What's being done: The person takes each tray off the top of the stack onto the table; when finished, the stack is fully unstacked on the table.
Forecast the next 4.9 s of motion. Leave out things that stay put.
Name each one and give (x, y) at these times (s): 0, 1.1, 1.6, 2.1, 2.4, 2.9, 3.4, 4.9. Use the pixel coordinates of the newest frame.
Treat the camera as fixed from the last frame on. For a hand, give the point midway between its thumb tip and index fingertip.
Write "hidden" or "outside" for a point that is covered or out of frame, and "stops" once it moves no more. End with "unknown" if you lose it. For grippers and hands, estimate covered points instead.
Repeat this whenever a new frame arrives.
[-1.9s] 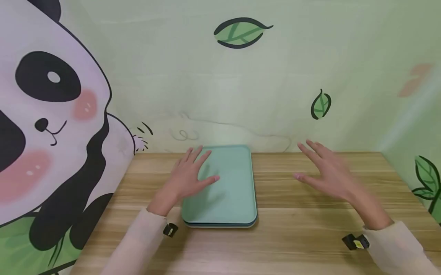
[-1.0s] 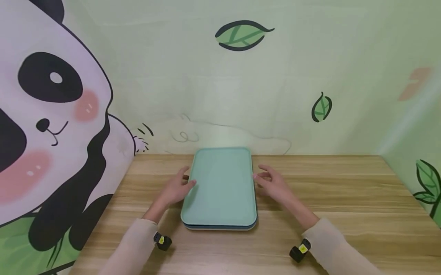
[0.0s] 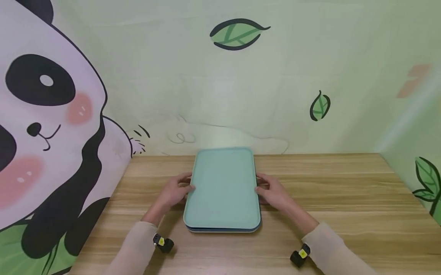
mint green tray: (223, 187) (221, 186) (219, 185) (218, 185) (212, 184) (183, 179) (154, 182) (159, 191)
left hand: (193, 177) (190, 182) (189, 181) (187, 183) (181, 182) (152, 181) (125, 184) (132, 193)

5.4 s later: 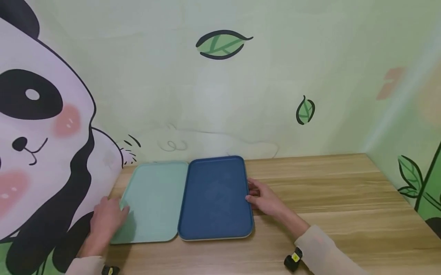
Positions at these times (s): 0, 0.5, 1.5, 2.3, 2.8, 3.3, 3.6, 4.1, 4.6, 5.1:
navy blue tray: (216, 197) (216, 197) (216, 197) (216, 195) (216, 195) (217, 193) (229, 190) (262, 188) (286, 193) (286, 194)
left hand: (135, 194) (177, 187) (185, 191) (185, 191) (185, 191) (183, 188) (184, 191) stops
right hand: (243, 184) (243, 184) (242, 184) (242, 181) (241, 182) (243, 180) (254, 178) (283, 177) (304, 180) (303, 183)

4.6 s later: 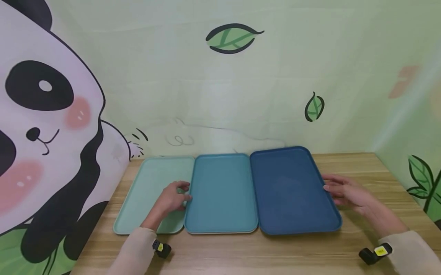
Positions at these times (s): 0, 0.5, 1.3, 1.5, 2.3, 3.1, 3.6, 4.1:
right hand: (310, 178) (309, 181) (308, 182) (300, 177) (245, 181) (246, 183) (247, 185) (247, 181)

